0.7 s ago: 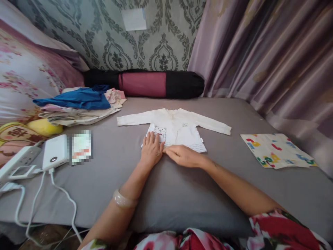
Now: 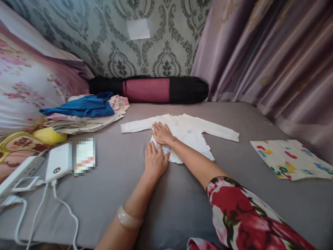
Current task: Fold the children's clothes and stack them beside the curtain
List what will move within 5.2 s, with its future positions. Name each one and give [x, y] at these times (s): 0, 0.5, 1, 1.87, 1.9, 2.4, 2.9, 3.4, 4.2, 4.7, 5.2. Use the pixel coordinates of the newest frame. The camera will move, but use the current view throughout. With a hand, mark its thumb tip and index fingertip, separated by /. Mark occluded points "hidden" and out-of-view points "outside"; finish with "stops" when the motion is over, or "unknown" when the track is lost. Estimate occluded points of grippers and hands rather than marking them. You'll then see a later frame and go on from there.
left hand: [168, 152]/[160, 143] [172, 153]/[167, 144] [195, 155]/[189, 146] [195, 154]/[189, 144] [195, 154]/[189, 145] [191, 152]/[186, 141] [190, 153]/[186, 142] [191, 152]/[187, 142] [191, 152]/[186, 142] [191, 152]/[187, 142] [189, 132]/[188, 134]
right hand: [153, 132]/[153, 125] [166, 128]/[166, 123] [184, 135]/[184, 128] [181, 119]/[184, 114] [181, 119]/[184, 114] [194, 125]/[196, 121] [216, 130]/[214, 126] [228, 132]/[232, 131] [229, 130]/[233, 129] [228, 131]/[229, 130] unknown

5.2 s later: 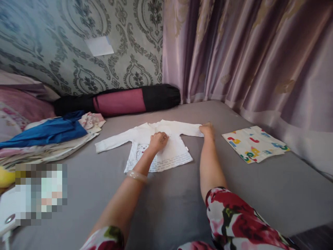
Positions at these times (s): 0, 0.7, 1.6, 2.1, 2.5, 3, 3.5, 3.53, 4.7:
left hand: [167, 137]/[167, 139] [179, 132]/[175, 124] [174, 128]/[170, 120] [144, 132]/[145, 131] [145, 129]/[147, 128] [152, 133]/[151, 130] [148, 135]/[148, 131] stops

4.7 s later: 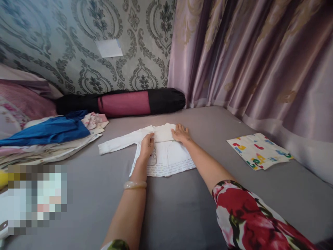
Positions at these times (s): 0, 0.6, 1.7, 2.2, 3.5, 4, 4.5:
left hand: [152, 139]/[155, 134] [152, 138]/[151, 134] [156, 139]/[156, 134] [156, 139]/[155, 134] [172, 140]/[162, 133] [163, 138]/[155, 133] [163, 140]/[155, 134]
right hand: [172, 129]/[177, 125] [173, 129]/[177, 124] [163, 135]/[165, 129] [170, 131]/[173, 126] [166, 122]/[166, 123] [151, 126]/[152, 126] [150, 124]/[150, 125]

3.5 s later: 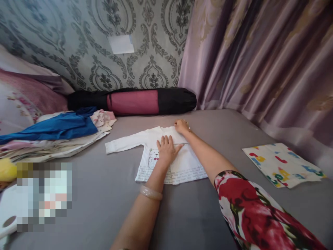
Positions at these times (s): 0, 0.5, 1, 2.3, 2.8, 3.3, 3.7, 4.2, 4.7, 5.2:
left hand: [180, 144]/[170, 136] [171, 142]/[163, 135] [171, 143]/[163, 136] [118, 142]/[111, 144] [115, 147]/[107, 149] unknown
right hand: [174, 124]/[174, 125] [158, 127]/[159, 127] [158, 125]/[158, 125] [147, 137]/[147, 134] [145, 139]/[146, 133] [142, 143]/[146, 132] [141, 147]/[146, 130] [156, 129]/[155, 127] [175, 132]/[172, 134] unknown

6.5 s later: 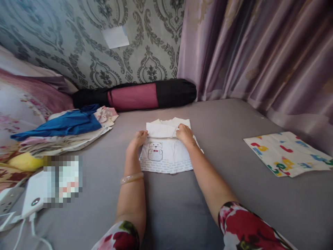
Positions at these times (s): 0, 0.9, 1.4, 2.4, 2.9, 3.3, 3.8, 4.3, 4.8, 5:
left hand: [148, 133]/[147, 136] [158, 131]/[157, 126] [160, 129]/[153, 126] [160, 130]/[152, 125] [160, 130]/[158, 124] unknown
right hand: [179, 131]/[177, 129] [161, 134]/[162, 126] [164, 131]/[167, 125] [171, 130]/[179, 124] [170, 130]/[172, 122] [170, 130]/[172, 123] [169, 137]/[165, 130] [169, 139]/[165, 132] [195, 137]/[195, 132] [200, 142]/[200, 141]

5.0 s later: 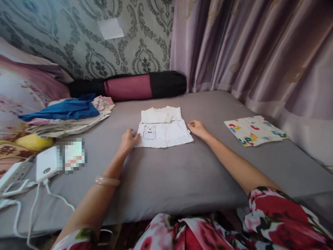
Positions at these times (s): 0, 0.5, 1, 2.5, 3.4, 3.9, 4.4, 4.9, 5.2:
white long-sleeved baby shirt: [162, 127] [162, 128] [162, 127] [162, 115] stops
left hand: [139, 134]/[134, 130] [141, 140]/[137, 132] [137, 146]/[142, 139] [144, 112]/[143, 115] [143, 112]/[141, 114] [142, 126]/[139, 128] [141, 118]/[141, 119] [137, 119]/[136, 120] [139, 123]/[139, 124]
right hand: [188, 125]/[189, 124] [188, 135]/[188, 130] [192, 136]/[184, 134] [179, 107]/[179, 109] [179, 106]/[182, 111] [184, 122]/[184, 122] [182, 114]/[182, 117] [188, 113]/[187, 115] [187, 118]/[184, 119]

